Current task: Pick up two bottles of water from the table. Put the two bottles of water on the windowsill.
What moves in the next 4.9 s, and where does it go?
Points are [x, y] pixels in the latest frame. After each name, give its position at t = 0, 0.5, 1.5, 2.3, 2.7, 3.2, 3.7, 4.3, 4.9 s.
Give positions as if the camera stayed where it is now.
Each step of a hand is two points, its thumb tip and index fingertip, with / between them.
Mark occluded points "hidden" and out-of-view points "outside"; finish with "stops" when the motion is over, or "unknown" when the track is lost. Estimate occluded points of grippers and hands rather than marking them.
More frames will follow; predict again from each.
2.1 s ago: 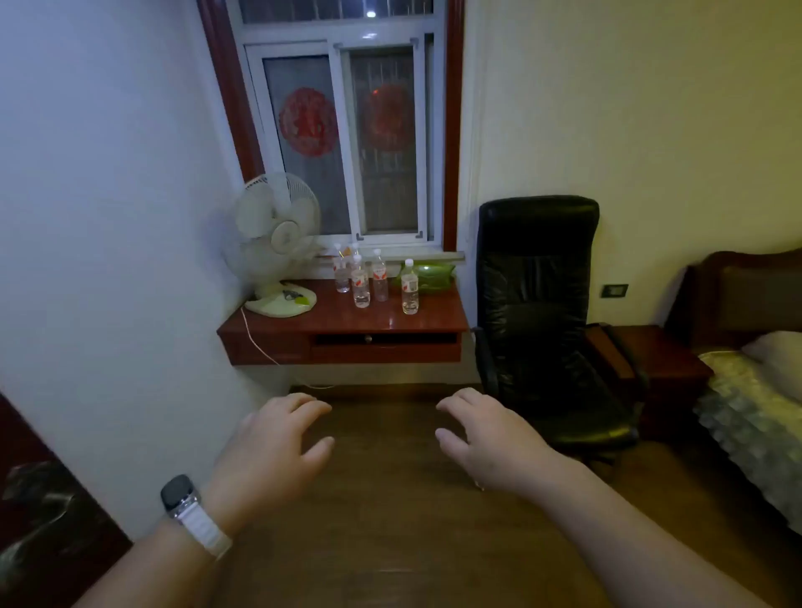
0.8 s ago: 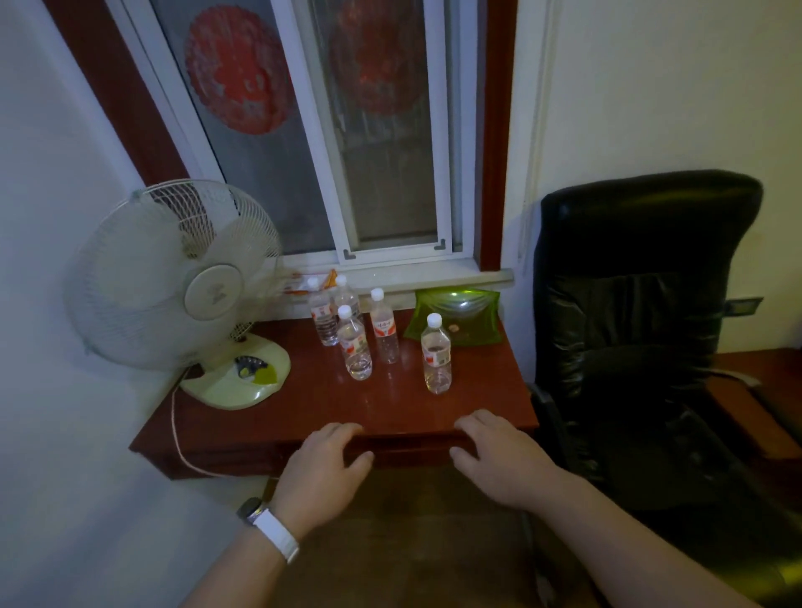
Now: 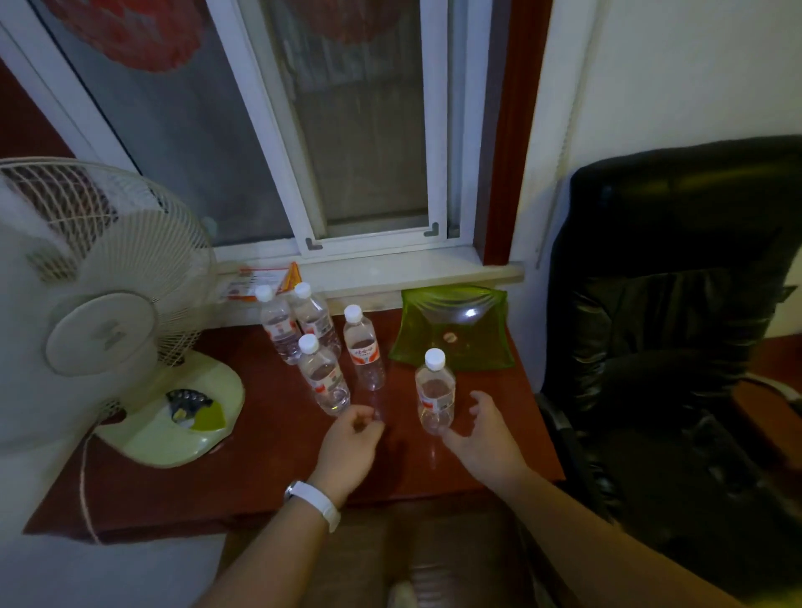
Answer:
clear water bottle with white cap and red-white label: [435, 394] [433, 390] [375, 370] [412, 368] [541, 426] outside hidden hidden hidden
clear water bottle with white cap and red-white label: [323, 376] [323, 376] [324, 373] [342, 351] [465, 377] outside hidden hidden hidden
left hand: [379, 420]/[379, 413] [352, 408]/[354, 403] [336, 385]/[309, 359] [346, 358]/[330, 333] [472, 393]/[460, 357] outside unknown
right hand: [436, 428]/[471, 390] [412, 399]/[439, 373] [354, 373]/[372, 346] [389, 366]/[410, 341] [516, 419]/[553, 395] outside unknown

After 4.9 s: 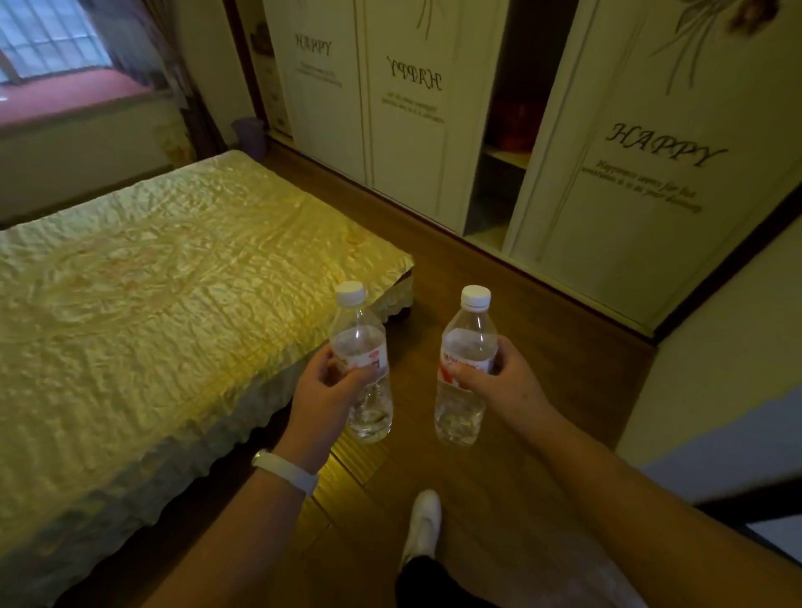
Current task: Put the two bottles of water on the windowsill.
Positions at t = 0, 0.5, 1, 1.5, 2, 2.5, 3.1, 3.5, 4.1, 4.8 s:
clear water bottle with white cap and red-white label: [466, 366] [460, 240] [466, 182] [466, 129] [477, 104] [479, 80] [414, 65] [372, 49] [329, 35] [271, 28]
clear water bottle with white cap and red-white label: [362, 364] [386, 232] [409, 167] [413, 114] [437, 92] [449, 65] [384, 69] [344, 54] [310, 32] [250, 32]
left hand: [378, 368]/[367, 341] [399, 234]/[388, 225] [417, 170]/[414, 159] [418, 114]/[416, 107] [441, 93]/[437, 87] [455, 64]/[447, 62] [389, 67]/[380, 66] [349, 54]/[340, 51] [313, 33]/[306, 28] [253, 33]/[246, 28]
right hand: [452, 368]/[465, 337] [448, 236]/[459, 221] [458, 177]/[474, 169] [458, 120]/[474, 120] [472, 96]/[484, 96] [472, 75]/[479, 73] [408, 62]/[411, 61] [367, 46]/[368, 45] [325, 31]/[323, 31] [267, 26]/[265, 24]

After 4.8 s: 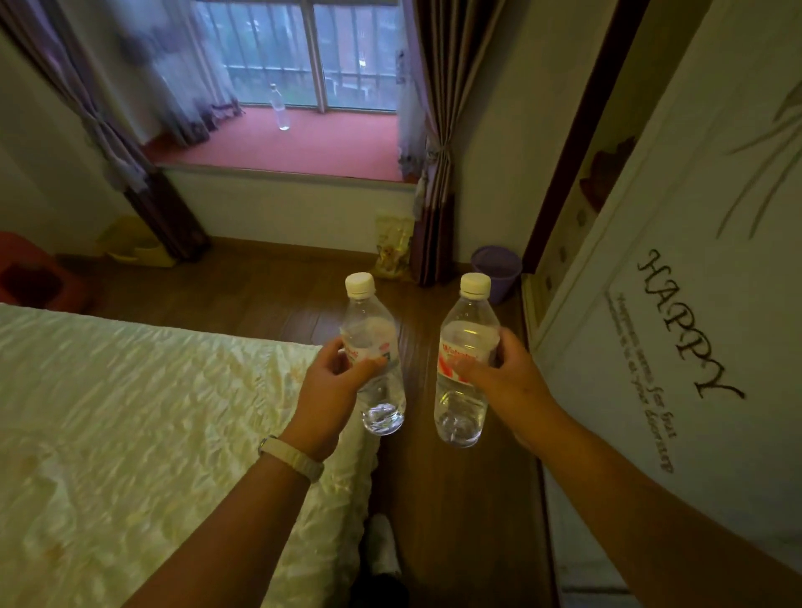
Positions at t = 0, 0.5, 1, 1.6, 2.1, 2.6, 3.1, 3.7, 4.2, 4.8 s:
clear water bottle with white cap and red-white label: [466, 361] [419, 238] [432, 173] [423, 134] [364, 105] [304, 87] [271, 74] [247, 72] [213, 62] [231, 68]
clear water bottle with white cap and red-white label: [372, 355] [339, 234] [369, 179] [377, 128] [322, 105] [262, 95] [231, 73] [208, 72] [183, 67] [201, 70]
left hand: [379, 359]/[373, 334] [346, 241]/[341, 222] [373, 183]/[366, 169] [383, 128]/[373, 123] [329, 106]/[320, 101] [267, 94]/[256, 91] [236, 72]/[227, 70] [214, 69]/[206, 73] [188, 67]/[182, 66] [205, 71]/[199, 70]
right hand: [450, 358]/[468, 326] [404, 232]/[423, 218] [422, 169]/[433, 157] [414, 131]/[421, 125] [356, 102]/[361, 100] [295, 81]/[299, 88] [267, 76]/[267, 70] [240, 72]/[245, 70] [205, 61]/[214, 60] [224, 67]/[232, 66]

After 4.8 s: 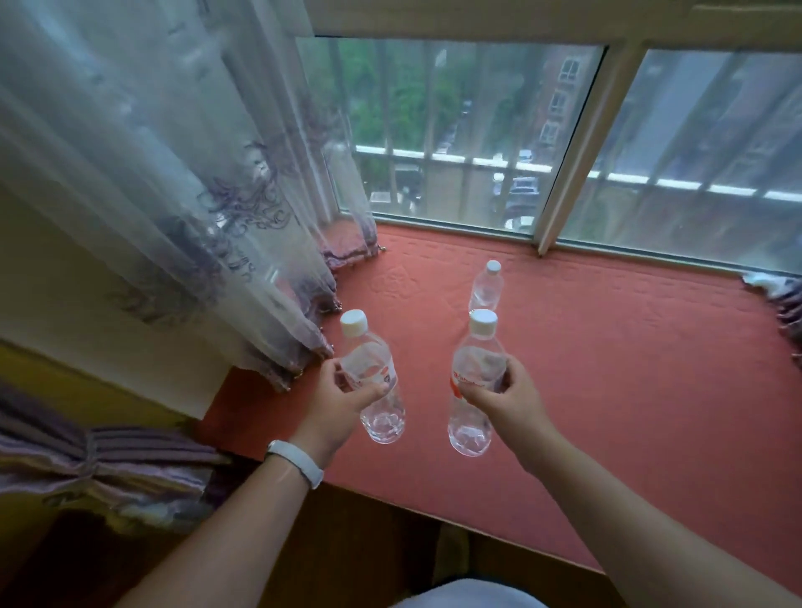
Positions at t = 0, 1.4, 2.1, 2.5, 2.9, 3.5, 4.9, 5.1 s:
clear water bottle with white cap and red-white label: [476, 384] [428, 305] [428, 309] [428, 309] [428, 309] [428, 309] hidden hidden
clear water bottle with white cap and red-white label: [372, 377] [392, 296] [392, 302] [392, 302] [392, 302] [392, 302] hidden hidden
left hand: [389, 386]/[364, 362] [400, 312]/[386, 292] [389, 316]/[371, 288] [389, 323]/[386, 300] [400, 336]/[400, 314] [398, 393]/[411, 372] unknown
right hand: [456, 386]/[472, 361] [414, 310]/[434, 302] [423, 314]/[448, 304] [451, 317]/[463, 311] [479, 346]/[491, 335] [475, 430]/[504, 410] unknown

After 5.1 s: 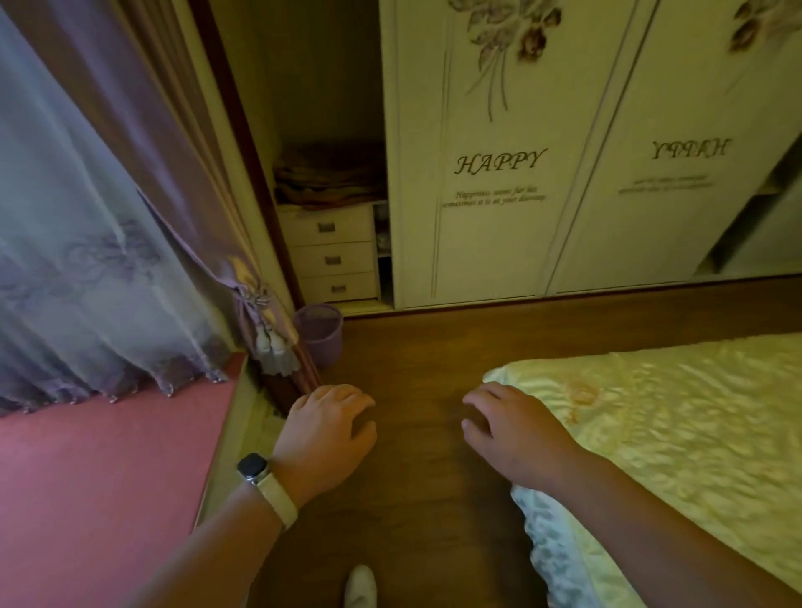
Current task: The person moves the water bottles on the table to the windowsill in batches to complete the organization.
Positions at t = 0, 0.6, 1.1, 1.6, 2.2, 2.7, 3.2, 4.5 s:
left hand: [376, 416]/[378, 393] [361, 273]/[367, 262] [425, 224]/[428, 221] [499, 173]/[498, 182] [527, 152]/[532, 154] [581, 142]/[584, 157] [684, 135]/[683, 148] outside
right hand: [460, 413]/[458, 390] [420, 276]/[429, 269] [467, 232]/[471, 238] [530, 188]/[534, 188] [550, 160]/[558, 164] [598, 162]/[608, 169] [706, 147]/[714, 154] outside

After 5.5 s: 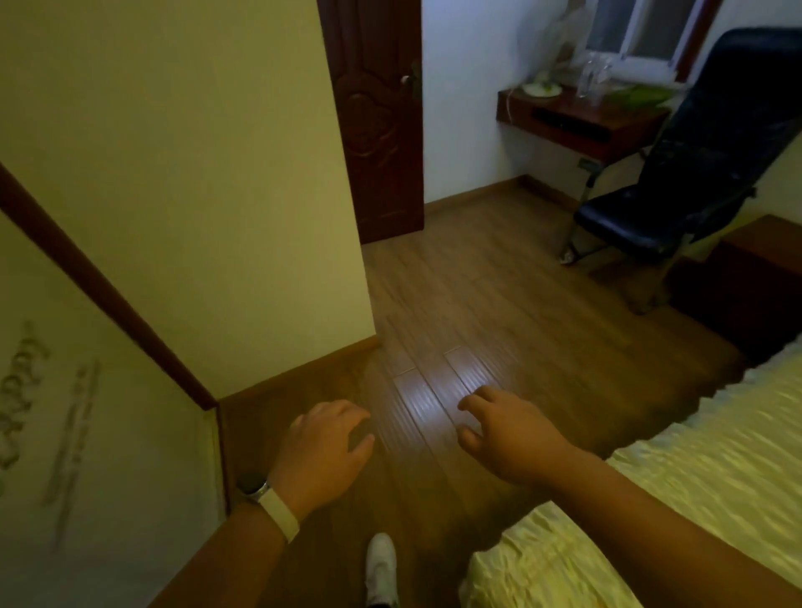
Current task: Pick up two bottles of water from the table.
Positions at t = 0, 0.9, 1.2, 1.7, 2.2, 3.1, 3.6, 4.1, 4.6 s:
left hand: [374, 430]/[374, 406] [419, 223]/[419, 227] [467, 195]/[468, 193] [495, 149]/[495, 147] [497, 116]/[499, 117] [525, 82]/[522, 87] [539, 69]/[539, 71] [534, 61]/[537, 61] [546, 59]/[550, 59]
right hand: [452, 424]/[452, 399] [463, 233]/[471, 228] [509, 201]/[514, 202] [532, 154]/[536, 155] [525, 118]/[528, 123] [543, 84]/[545, 89] [554, 71]/[557, 73] [549, 64]/[552, 68] [559, 62]/[564, 65]

